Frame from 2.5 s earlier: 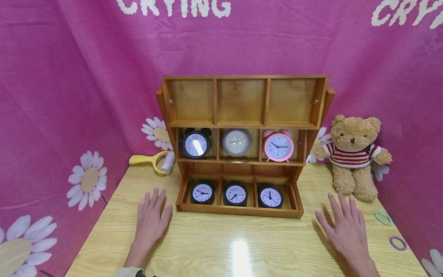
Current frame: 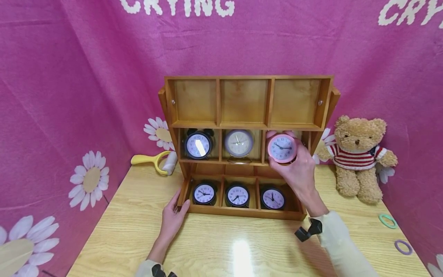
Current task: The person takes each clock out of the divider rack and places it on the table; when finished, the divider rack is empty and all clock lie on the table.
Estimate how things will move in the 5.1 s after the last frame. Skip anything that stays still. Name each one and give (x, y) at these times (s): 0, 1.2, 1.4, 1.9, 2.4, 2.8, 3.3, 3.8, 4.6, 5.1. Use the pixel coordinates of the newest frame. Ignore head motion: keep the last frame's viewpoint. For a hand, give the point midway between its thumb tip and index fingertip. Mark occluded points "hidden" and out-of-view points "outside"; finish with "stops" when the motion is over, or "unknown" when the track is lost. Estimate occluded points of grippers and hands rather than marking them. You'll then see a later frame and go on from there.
pink twin-bell alarm clock: (282, 148) (306, 166) (317, 174) (334, 186) (336, 189) (328, 186) (317, 175) (313, 172) stops
right hand: (280, 147) (307, 169) (318, 176) (334, 187) (335, 189) (326, 187) (312, 175) (309, 173) (310, 172) (319, 174)

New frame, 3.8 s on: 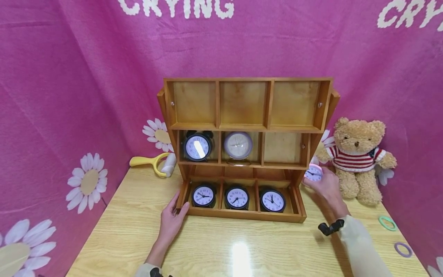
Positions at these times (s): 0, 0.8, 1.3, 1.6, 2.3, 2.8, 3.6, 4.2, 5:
right hand: (309, 174) (309, 174) (318, 176) (324, 177) (310, 174) (282, 166) (242, 148) (240, 144) (239, 144)

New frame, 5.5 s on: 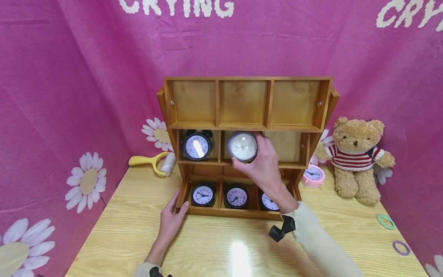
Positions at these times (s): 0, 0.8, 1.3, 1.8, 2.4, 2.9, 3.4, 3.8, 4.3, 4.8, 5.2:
round gray alarm clock: (243, 146) (273, 167) (296, 180) (317, 190) (330, 194) (335, 200) (335, 203) (333, 203) (332, 203) (330, 203) (328, 202)
right hand: (244, 147) (274, 166) (297, 178) (316, 189) (328, 191) (333, 197) (333, 200) (332, 199) (333, 198) (332, 197) (334, 184)

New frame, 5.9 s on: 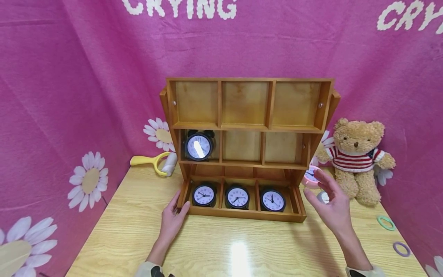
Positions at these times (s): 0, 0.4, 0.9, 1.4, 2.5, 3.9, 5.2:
large black twin-bell alarm clock: (199, 145) (199, 145) (199, 145) (199, 145) (198, 146) (218, 174) (314, 212)
right hand: (309, 179) (289, 177) (248, 172) (214, 158) (202, 147) (221, 173) (314, 210)

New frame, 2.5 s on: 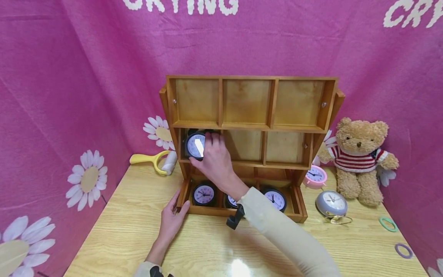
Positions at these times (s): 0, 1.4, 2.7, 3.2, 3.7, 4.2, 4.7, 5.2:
large black twin-bell alarm clock: (199, 145) (219, 173) (315, 213) (361, 221) (377, 230) (372, 232) stops
right hand: (202, 146) (221, 173) (316, 211) (360, 219) (375, 227) (371, 229) (372, 225) (357, 206)

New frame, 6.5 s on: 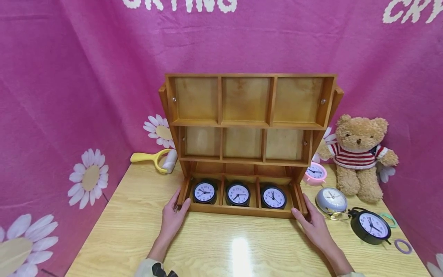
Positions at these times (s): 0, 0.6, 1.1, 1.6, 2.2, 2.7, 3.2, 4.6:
small black alarm clock: (204, 192) (204, 192) (204, 192) (205, 192) (205, 191) (206, 191) (204, 187) (160, 187)
left hand: (189, 191) (189, 187) (205, 185) (209, 188) (210, 192) (211, 192) (208, 185) (168, 185)

